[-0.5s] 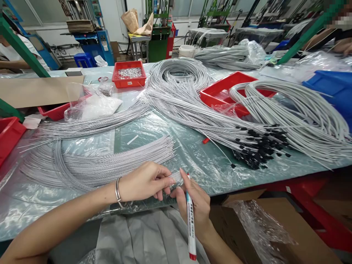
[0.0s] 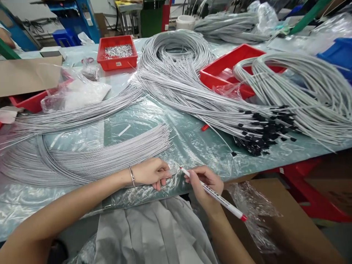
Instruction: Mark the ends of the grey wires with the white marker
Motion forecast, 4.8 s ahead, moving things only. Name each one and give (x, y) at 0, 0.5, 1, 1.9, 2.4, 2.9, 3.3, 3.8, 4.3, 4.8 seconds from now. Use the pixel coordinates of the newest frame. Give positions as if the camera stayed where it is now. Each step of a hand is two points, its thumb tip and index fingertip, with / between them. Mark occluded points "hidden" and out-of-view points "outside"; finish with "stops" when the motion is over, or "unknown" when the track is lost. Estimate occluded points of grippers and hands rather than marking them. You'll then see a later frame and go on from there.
white marker with red end: (212, 193) (210, 191) (210, 193) (219, 192) (211, 188) (202, 184) (196, 181) (195, 176) (205, 187) (204, 186)
small bunch of grey wires: (85, 182) (92, 177) (92, 176) (89, 178) (133, 188) (155, 185) (52, 116) (77, 116) hidden hidden
left hand: (177, 178)/(165, 182) (176, 176)/(165, 182) (175, 176)/(167, 182) (174, 175)/(166, 181) (240, 208)/(225, 208) (137, 191)/(142, 193) (75, 109)/(82, 108) (100, 110)/(97, 108) (121, 145)/(118, 147) (120, 141)/(118, 146)
right hand: (190, 174)/(189, 176) (187, 171)/(190, 180) (189, 172)/(192, 185) (199, 172)/(195, 176) unknown

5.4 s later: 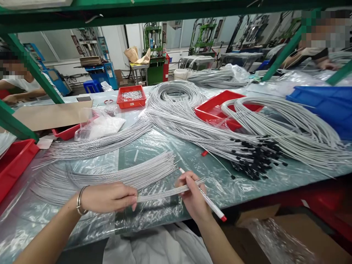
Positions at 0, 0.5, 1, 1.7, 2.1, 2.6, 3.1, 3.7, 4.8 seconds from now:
white marker with red end: (203, 195) (230, 209) (203, 222) (203, 219) (199, 218) (187, 224) (191, 225) (210, 208) (208, 213)
small bunch of grey wires: (105, 198) (99, 208) (99, 208) (97, 205) (98, 208) (98, 197) (97, 201) (98, 201) (104, 193)
left hand: (140, 200)/(135, 212) (166, 202)/(164, 213) (170, 201)/(167, 206) (174, 204)/(170, 208) (173, 208)/(169, 217) (173, 191)/(167, 202) (173, 193)/(167, 203) (179, 197)/(170, 206) (178, 198)/(171, 204)
right hand: (185, 178)/(179, 181) (213, 182)/(204, 166) (178, 203)/(179, 202) (174, 200)/(181, 213) (172, 200)/(179, 213) (177, 198)/(180, 177) (175, 200)/(174, 182) (191, 184)/(190, 194) (188, 195)/(190, 201)

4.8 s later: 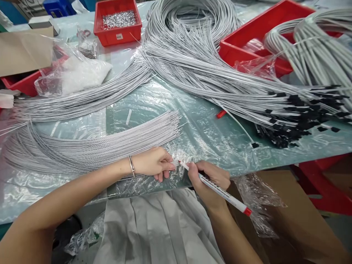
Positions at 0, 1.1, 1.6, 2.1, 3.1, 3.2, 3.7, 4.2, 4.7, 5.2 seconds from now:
white marker with red end: (215, 188) (211, 201) (222, 176) (213, 175) (222, 174) (223, 174) (219, 167) (253, 214) (226, 203) (222, 197)
small bunch of grey wires: (80, 169) (125, 174) (169, 177) (3, 101) hidden hidden hidden hidden hidden hidden
small bunch of grey wires: hidden hidden hidden hidden (80, 143) (72, 140) (81, 179) (67, 188) (65, 189) (68, 192)
left hand: (177, 169)/(168, 175) (207, 191)/(203, 185) (171, 189)/(169, 166) (39, 92)/(68, 91) (124, 131)/(122, 136) (120, 125)/(120, 132) (141, 174)/(141, 179) (170, 176)/(167, 184) (173, 174)/(169, 181) (179, 188)/(170, 183)
right hand: (190, 166)/(192, 174) (194, 162)/(192, 173) (216, 162)/(202, 177) (197, 158)/(174, 151) (198, 154)/(184, 149) (198, 154)/(185, 150) (194, 141)/(187, 155) (214, 168)/(196, 149) (199, 170)/(195, 154) (184, 174)/(191, 186)

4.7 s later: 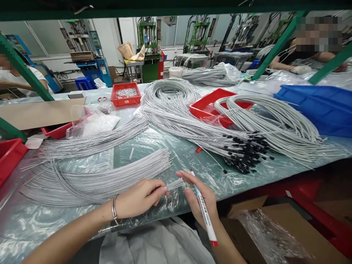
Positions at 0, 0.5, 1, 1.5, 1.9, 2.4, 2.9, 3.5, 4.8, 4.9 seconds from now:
white marker with red end: (203, 210) (203, 208) (200, 209) (194, 220) (205, 211) (194, 220) (209, 211) (205, 210) (213, 205) (214, 205)
small bunch of grey wires: (96, 200) (95, 205) (93, 202) (94, 202) (97, 199) (99, 198) (98, 195) (102, 191) (159, 201) (167, 200)
left hand: (167, 189)/(166, 199) (172, 200)/(167, 202) (173, 197)/(170, 203) (175, 188)/(170, 194) (178, 200)/(176, 206) (178, 186)/(174, 195) (178, 194)/(172, 202) (177, 195)/(172, 202) (189, 212)/(177, 196) (166, 204)/(159, 200)
right hand: (184, 188)/(180, 176) (175, 191)/(183, 204) (177, 188)/(176, 194) (177, 195)/(176, 176) (178, 190)/(185, 206) (179, 194)/(178, 176) (189, 192)/(187, 192) (186, 192)/(187, 200) unknown

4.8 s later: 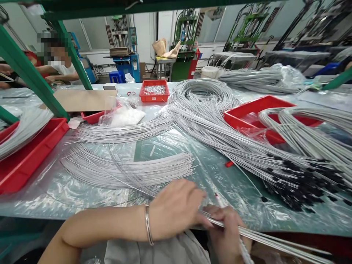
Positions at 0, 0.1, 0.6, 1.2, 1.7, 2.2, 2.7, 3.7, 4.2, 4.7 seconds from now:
white marker with red end: (248, 233) (249, 232) (234, 221) (234, 224) (229, 218) (216, 222) (225, 244) (226, 235) (226, 250) (230, 235)
small bunch of grey wires: (179, 205) (188, 207) (113, 123) hidden hidden hidden hidden hidden hidden hidden
small bunch of grey wires: hidden hidden hidden (118, 161) (116, 158) (120, 183) (119, 187) stops
left hand: (215, 229)/(200, 207) (186, 211)/(178, 204) (135, 125)/(137, 124) (150, 162)/(147, 162) (156, 158)/(153, 162) (185, 201)/(180, 209) (191, 199)/(186, 207) (192, 215)/(182, 218) (200, 205)/(189, 212) (200, 208)/(190, 215)

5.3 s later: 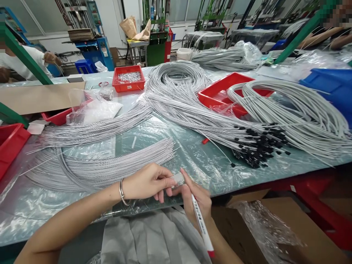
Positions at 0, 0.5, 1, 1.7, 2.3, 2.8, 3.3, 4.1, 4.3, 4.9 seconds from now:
white marker with red end: (200, 220) (225, 207) (208, 200) (207, 201) (209, 202) (215, 211) (194, 200) (204, 188) (206, 188) (207, 191)
small bunch of grey wires: (95, 191) (96, 187) (102, 181) (102, 180) (100, 182) (117, 189) (152, 193) (87, 131) (90, 133) hidden
left hand: (180, 184)/(171, 194) (180, 183)/(170, 192) (178, 185)/(170, 192) (177, 185)/(170, 192) (177, 186)/(170, 192) (183, 185)/(180, 195) (194, 196)/(179, 163) (105, 122)/(104, 123) (117, 131)/(115, 132) (129, 157)/(123, 160)
right hand: (185, 185)/(182, 167) (208, 185)/(196, 172) (188, 182)/(190, 191) (186, 183)/(190, 192) (187, 185)/(187, 191) (191, 185)/(186, 191) (185, 177)/(178, 190) (188, 170)/(183, 181) stops

